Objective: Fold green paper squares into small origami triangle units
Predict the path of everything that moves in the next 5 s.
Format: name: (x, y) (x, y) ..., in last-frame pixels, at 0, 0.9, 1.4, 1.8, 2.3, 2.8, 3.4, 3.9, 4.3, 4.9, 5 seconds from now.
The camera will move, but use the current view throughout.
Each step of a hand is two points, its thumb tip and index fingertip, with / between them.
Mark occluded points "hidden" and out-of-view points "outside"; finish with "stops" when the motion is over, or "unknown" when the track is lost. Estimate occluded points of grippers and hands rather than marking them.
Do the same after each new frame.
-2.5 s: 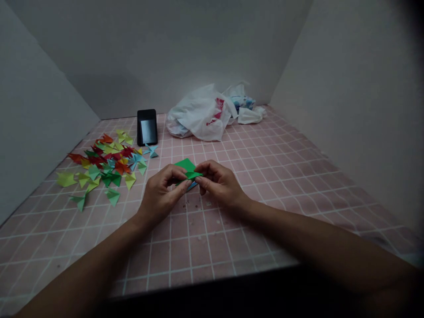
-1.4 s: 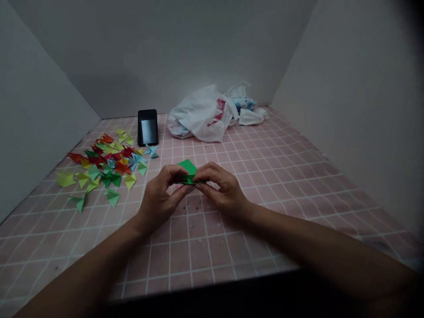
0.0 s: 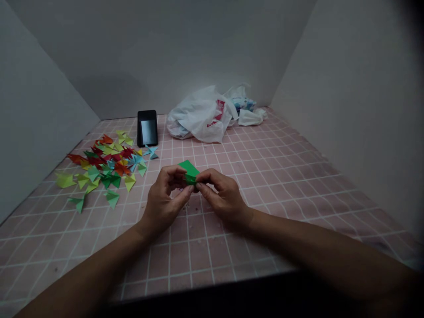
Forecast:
left hand: (191, 187)/(184, 174) (188, 185)/(190, 184) (187, 184)/(185, 176) (190, 185)/(194, 184) (189, 184)/(186, 185) (188, 183)/(180, 175) (192, 187)/(184, 168) (192, 188)/(183, 170) (190, 189)/(186, 173) (188, 183)/(182, 172) (189, 183)/(182, 172)

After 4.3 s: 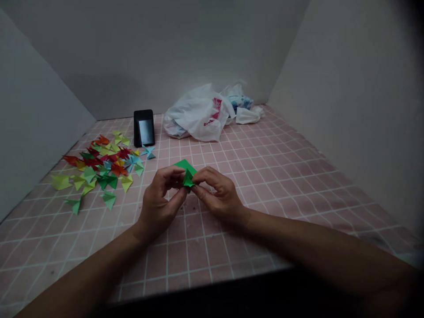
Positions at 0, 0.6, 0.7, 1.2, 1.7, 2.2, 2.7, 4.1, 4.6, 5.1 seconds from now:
left hand: (187, 188)/(182, 173) (185, 183)/(178, 171) (185, 183)/(178, 172) (186, 186)/(182, 176) (190, 190)/(183, 174) (188, 184)/(179, 171) (189, 183)/(181, 179) (189, 185)/(192, 191) (191, 183)/(188, 182) (190, 182)/(186, 179)
right hand: (191, 187)/(191, 189) (194, 185)/(194, 190) (193, 186)/(192, 190) (190, 188)/(189, 191) (190, 188)/(189, 192) (191, 186)/(193, 188) (192, 185)/(199, 190) (193, 185)/(200, 191) (191, 180)/(196, 188) (189, 184)/(197, 175)

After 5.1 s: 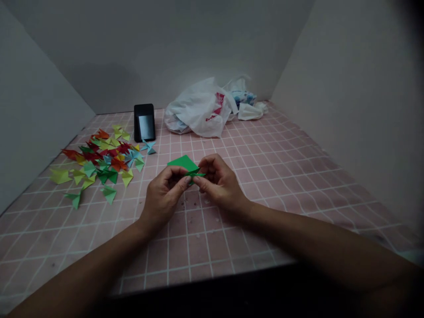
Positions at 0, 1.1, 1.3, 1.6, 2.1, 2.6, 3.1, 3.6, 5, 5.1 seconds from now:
right hand: (191, 179)/(199, 170) (194, 180)/(194, 183) (194, 182)/(192, 184) (193, 180)/(194, 184) (196, 175)/(203, 180) (193, 176)/(195, 184) (193, 173)/(193, 179) (193, 174)/(191, 180) (191, 180)/(199, 184) (193, 177)/(200, 182)

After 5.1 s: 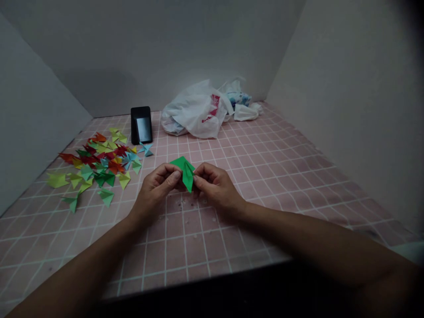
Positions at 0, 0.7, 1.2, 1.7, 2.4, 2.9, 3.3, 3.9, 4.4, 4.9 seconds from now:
left hand: (182, 173)/(181, 175) (188, 180)/(182, 183) (188, 180)/(180, 181) (187, 180)/(182, 181) (191, 178)/(191, 183) (190, 179)/(187, 186) (189, 179)/(190, 183) (190, 180)/(187, 184) (191, 179)/(186, 182) (184, 181)/(185, 185)

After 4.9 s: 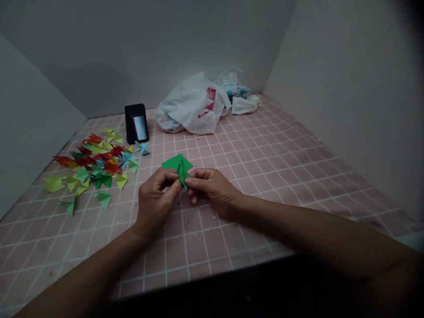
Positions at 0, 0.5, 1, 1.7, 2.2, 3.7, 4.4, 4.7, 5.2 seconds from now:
left hand: (182, 179)/(182, 184) (183, 178)/(173, 173) (186, 180)/(182, 176) (185, 181)/(182, 181) (184, 180)/(182, 181) (185, 179)/(177, 179) (184, 177)/(181, 184) (186, 179)/(182, 183) (188, 180)/(180, 178)
right hand: (180, 180)/(191, 188) (184, 178)/(190, 184) (182, 177)/(190, 172) (182, 177)/(192, 172) (179, 178)/(188, 175) (186, 174)/(191, 176) (186, 177)/(191, 179) stops

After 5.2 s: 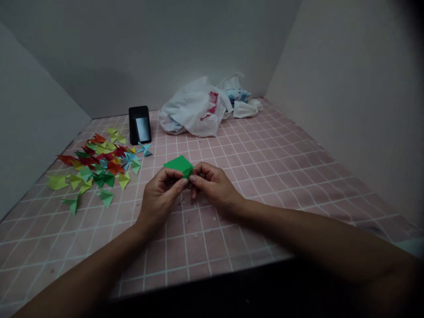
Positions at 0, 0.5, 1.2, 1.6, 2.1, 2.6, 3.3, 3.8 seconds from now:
left hand: (189, 181)/(182, 179) (186, 183)/(182, 179) (176, 178)/(179, 185) (177, 178)/(176, 171) (177, 172)/(174, 166) (184, 178)/(180, 179) (185, 177)/(179, 174) (186, 179)/(183, 176)
right hand: (186, 177)/(193, 180) (186, 180)/(190, 172) (185, 181)/(191, 180) (188, 177)/(193, 178) (191, 178)/(194, 180) (189, 180)/(192, 181) (187, 177)/(189, 173) (192, 175)/(196, 182)

